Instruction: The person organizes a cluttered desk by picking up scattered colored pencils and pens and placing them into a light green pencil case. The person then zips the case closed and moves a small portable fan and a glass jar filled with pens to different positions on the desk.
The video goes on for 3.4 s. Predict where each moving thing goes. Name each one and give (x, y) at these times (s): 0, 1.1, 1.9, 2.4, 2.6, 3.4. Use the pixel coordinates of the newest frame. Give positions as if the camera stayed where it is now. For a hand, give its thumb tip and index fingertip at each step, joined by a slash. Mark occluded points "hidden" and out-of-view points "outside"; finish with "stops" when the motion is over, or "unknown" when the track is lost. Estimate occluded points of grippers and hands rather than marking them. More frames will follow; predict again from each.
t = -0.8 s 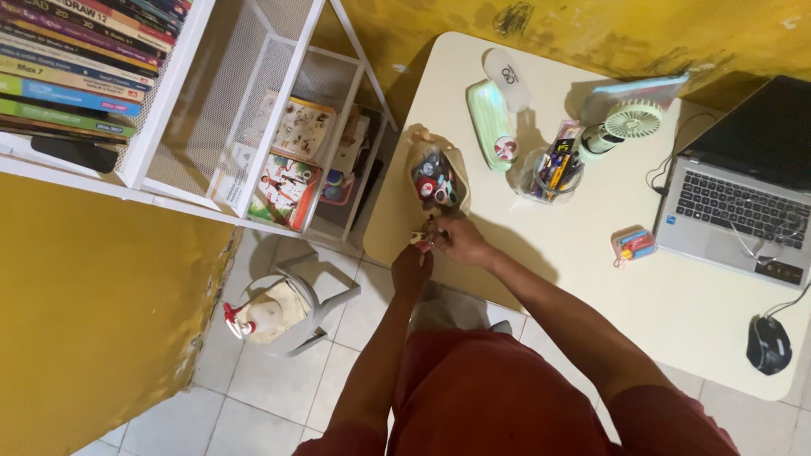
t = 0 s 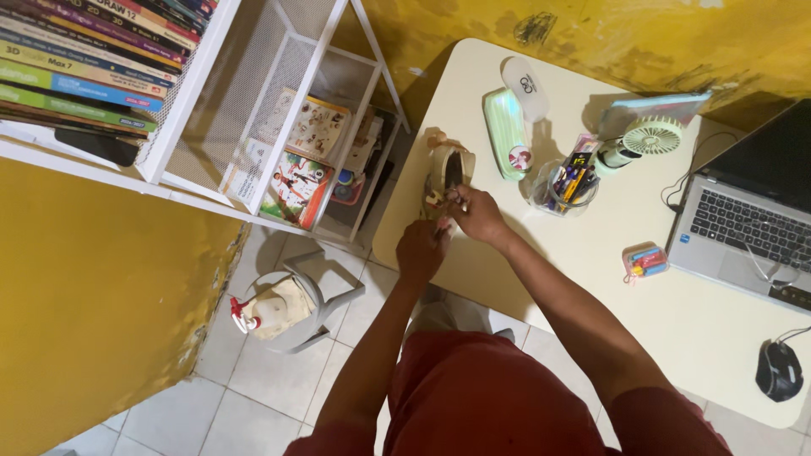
beige zippered pencil pouch: (447, 184) (458, 185) (450, 187) (446, 192) (441, 188) (465, 186)
left hand: (446, 232)/(436, 226) (452, 174)/(439, 166) (443, 224)/(415, 201) (421, 214)/(418, 206) (414, 203)/(412, 197) (458, 218)/(457, 206)
right hand: (451, 205)/(450, 199) (476, 135)/(483, 139) (486, 147)/(494, 132) (477, 171)/(467, 155) (473, 172)/(471, 148) (480, 192)/(485, 188)

